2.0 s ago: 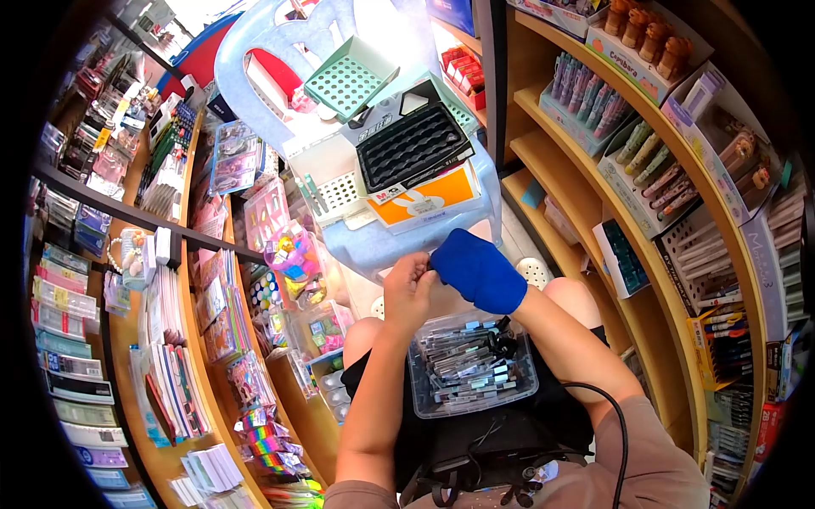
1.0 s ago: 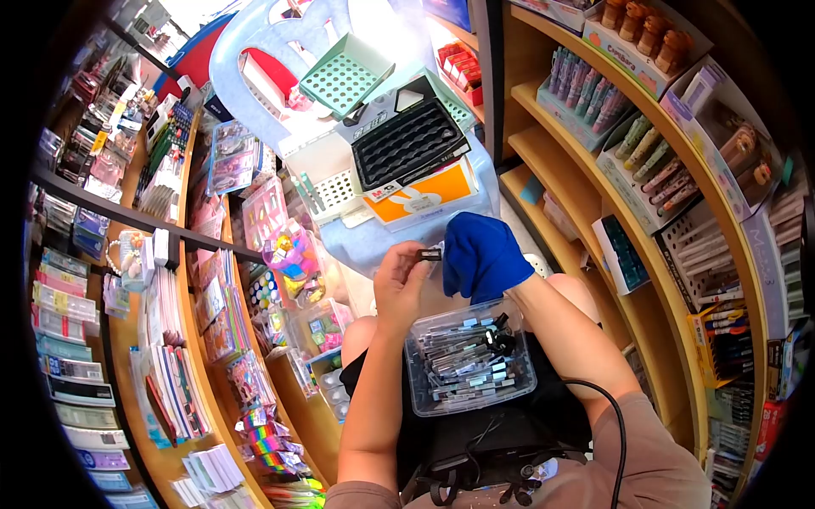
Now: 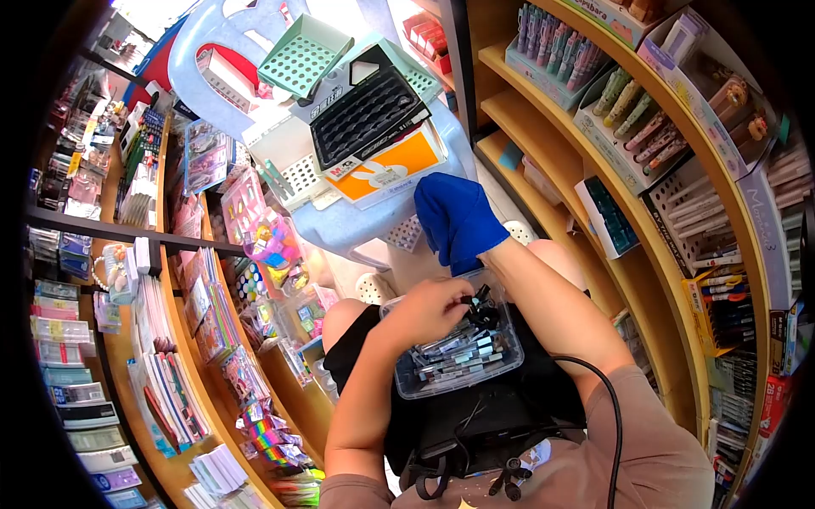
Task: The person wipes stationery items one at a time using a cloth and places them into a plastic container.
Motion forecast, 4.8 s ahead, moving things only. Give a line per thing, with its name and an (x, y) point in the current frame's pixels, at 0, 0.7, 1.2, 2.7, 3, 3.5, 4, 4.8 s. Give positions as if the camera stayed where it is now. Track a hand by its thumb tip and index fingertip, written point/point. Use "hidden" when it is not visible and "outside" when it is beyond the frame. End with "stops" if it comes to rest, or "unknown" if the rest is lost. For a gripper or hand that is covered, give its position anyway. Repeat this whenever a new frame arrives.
blue cloth: (458, 220) (461, 217) (460, 211) (444, 243) (443, 244) (441, 243) (440, 239) (442, 234)
left hand: (461, 306)/(468, 295) (380, 124)/(381, 115) (399, 104)/(398, 95) (400, 228)/(399, 209) (406, 229)/(408, 215) (407, 232)/(406, 216) (400, 227)/(396, 208) (386, 220)/(386, 206)
right hand: (426, 210)/(431, 208) (428, 188)/(438, 206) (428, 176)/(435, 195) (405, 238)/(403, 221) (412, 244)/(406, 233) (408, 248)/(406, 222) (406, 246)/(405, 234) (411, 199)/(411, 223)

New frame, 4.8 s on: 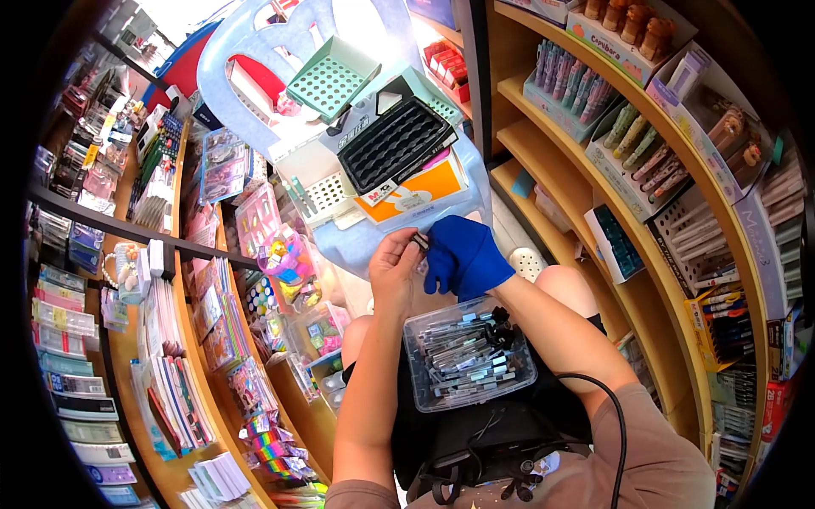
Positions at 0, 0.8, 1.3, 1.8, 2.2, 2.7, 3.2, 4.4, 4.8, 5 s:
small black pen cap: (420, 241) (426, 250) (433, 262) (429, 258) (427, 260) (429, 249) stops
left hand: (413, 242)/(413, 229) (432, 257)/(426, 241) (438, 267)/(431, 253) (434, 267)/(428, 253) (435, 265)/(424, 254) (428, 256)/(421, 245) (428, 258)/(421, 245) (428, 258)/(428, 244) (423, 256)/(423, 241) (423, 256)/(422, 240)
right hand: (439, 224)/(438, 246) (431, 275)/(434, 269) (432, 271)/(438, 270) (437, 282)/(443, 272) (436, 247)/(440, 260) (432, 255)/(444, 266) (429, 258)/(439, 263) (436, 254)/(453, 276) (438, 236)/(445, 266) (437, 235)/(445, 264)

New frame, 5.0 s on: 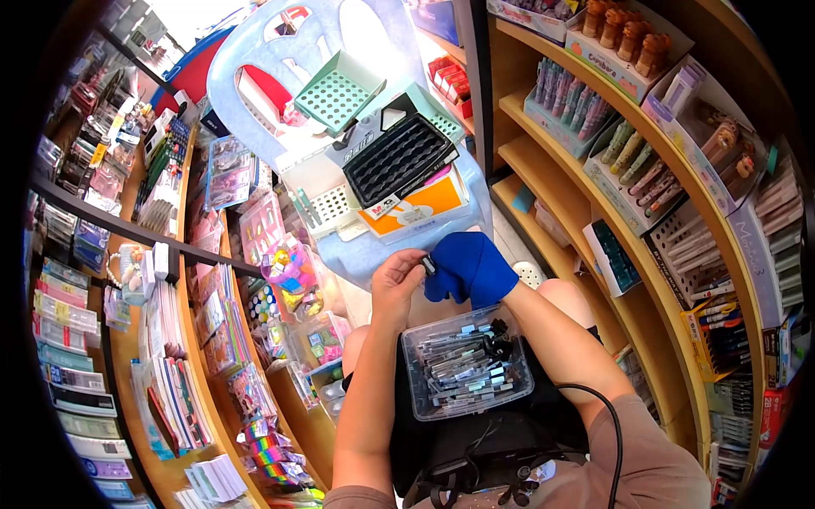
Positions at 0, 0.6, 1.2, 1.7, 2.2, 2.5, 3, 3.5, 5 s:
blue cloth: (471, 268) (473, 258) (475, 259) (483, 257) (475, 261) (472, 259) (471, 260) (464, 265) (456, 283)
small black pen cap: (428, 265) (490, 356) hidden hidden hidden hidden hidden hidden hidden
black pen display tray: (399, 160) (399, 160) (399, 160) (376, 144) (312, 124) (341, 126) (358, 135) (355, 144) (355, 144)
pink bear-shaped highlighter: hidden hidden hidden (422, 150) (422, 150) (422, 150) (422, 150) (407, 141) (331, 306)
left hand: (424, 269)/(423, 253) (481, 368)/(489, 355) (384, 243)/(386, 246) (337, 188)/(345, 195) (286, 155)/(292, 166) (318, 156)/(307, 160) (332, 161)/(312, 160) (400, 165)/(378, 139) (326, 288)/(343, 258)
right hand: (437, 249)/(444, 276) (451, 230)/(447, 252) (452, 230)/(449, 248) (448, 260)/(453, 256) (443, 261)/(445, 260) (440, 248)/(443, 257) (440, 251)/(443, 258) (437, 242)/(434, 256) (421, 292)/(415, 278)

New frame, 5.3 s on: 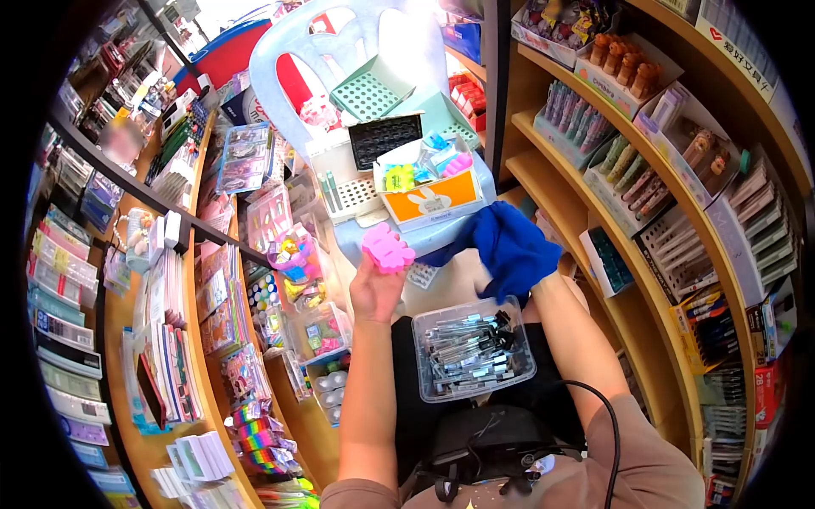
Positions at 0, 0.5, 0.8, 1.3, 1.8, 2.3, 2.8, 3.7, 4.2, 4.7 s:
blue cloth: (507, 249) (502, 257) (494, 254) (489, 245) (475, 264) (485, 268) stops
pink bear-shaped highlighter: (387, 247) (401, 250) (403, 245) (386, 242) (423, 236) (466, 237) (454, 236) (453, 250) (445, 257) (441, 247)
left hand: (362, 252)/(380, 229) (375, 250)/(392, 230) (377, 248)/(395, 229) (360, 249)/(377, 228) (406, 240)/(419, 224) (468, 255)/(460, 229) (457, 262)/(434, 221) (460, 277)/(450, 228) (456, 287)/(442, 233) (460, 278)/(431, 231)
right hand: (486, 216)/(472, 222) (469, 264)/(474, 252) (467, 271)/(460, 250) (463, 229)/(459, 214) (440, 252)/(442, 243) (446, 249)/(450, 237) (448, 243)/(446, 236) (452, 272)/(453, 258) (456, 285)/(452, 267) (446, 282)/(439, 255)

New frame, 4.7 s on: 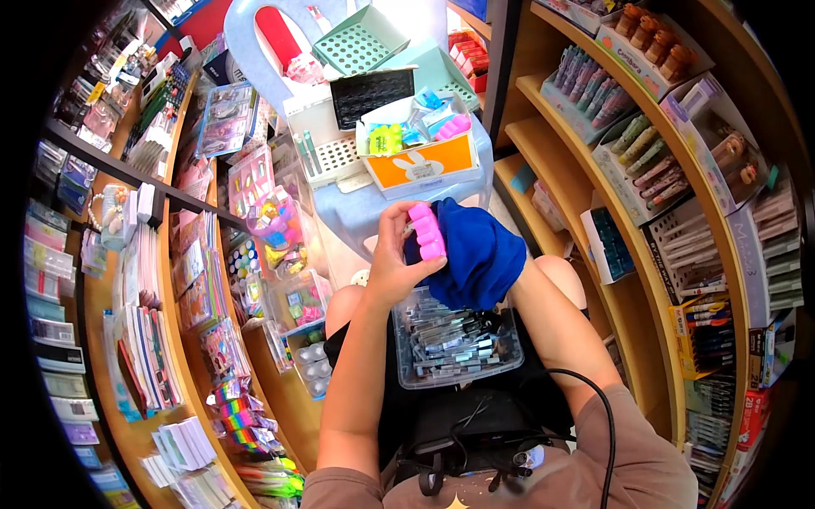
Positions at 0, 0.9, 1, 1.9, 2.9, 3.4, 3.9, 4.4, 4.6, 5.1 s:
blue cloth: (476, 256) (483, 249) (481, 248) (475, 254) (469, 254) (472, 266) (465, 272) (471, 261) (474, 257) (483, 250)
pink bear-shaped highlighter: (427, 232) (438, 224) (435, 224) (442, 215) (434, 213) (429, 234) (421, 236) (428, 235) (426, 229) (423, 223)
left hand: (448, 261)/(417, 203) (449, 248)/(422, 211) (444, 242)/(422, 216) (432, 238)/(437, 222) (424, 246)/(421, 215) (453, 262)/(431, 207) (429, 254)/(420, 215) (441, 257)/(436, 218) (433, 243)/(424, 212) (430, 236)/(410, 207)
right hand: (431, 266)/(425, 232) (431, 238)/(425, 215) (429, 241)/(423, 217) (429, 253)/(428, 232) (434, 263)/(429, 244) (432, 270)/(424, 250) (428, 273)/(416, 255) (428, 253)/(433, 226) (431, 243)/(438, 227) (442, 240)/(442, 228)

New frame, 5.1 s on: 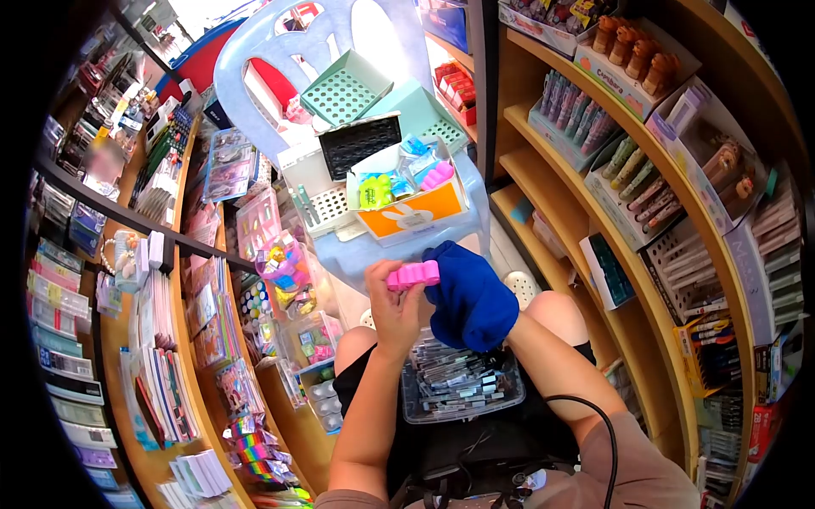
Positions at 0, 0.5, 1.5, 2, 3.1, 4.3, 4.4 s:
blue cloth: (471, 298) (480, 286) (414, 300) (408, 315) (410, 355) stops
pink bear-shaped highlighter: (413, 275) (399, 274) (463, 342) (473, 350) (412, 354) (427, 328) (429, 329)
left hand: (421, 286)/(398, 262) (407, 281)/(387, 264) (467, 353)/(458, 331) (477, 364)/(469, 336) (408, 368)/(407, 330) (433, 337)/(420, 319) (434, 337)/(422, 318)
right hand: (431, 291)/(430, 280) (450, 261)/(444, 235) (435, 253)/(438, 252) (428, 257)/(430, 255) (467, 307)/(462, 299) (466, 314)/(455, 311) (468, 318)/(456, 314)

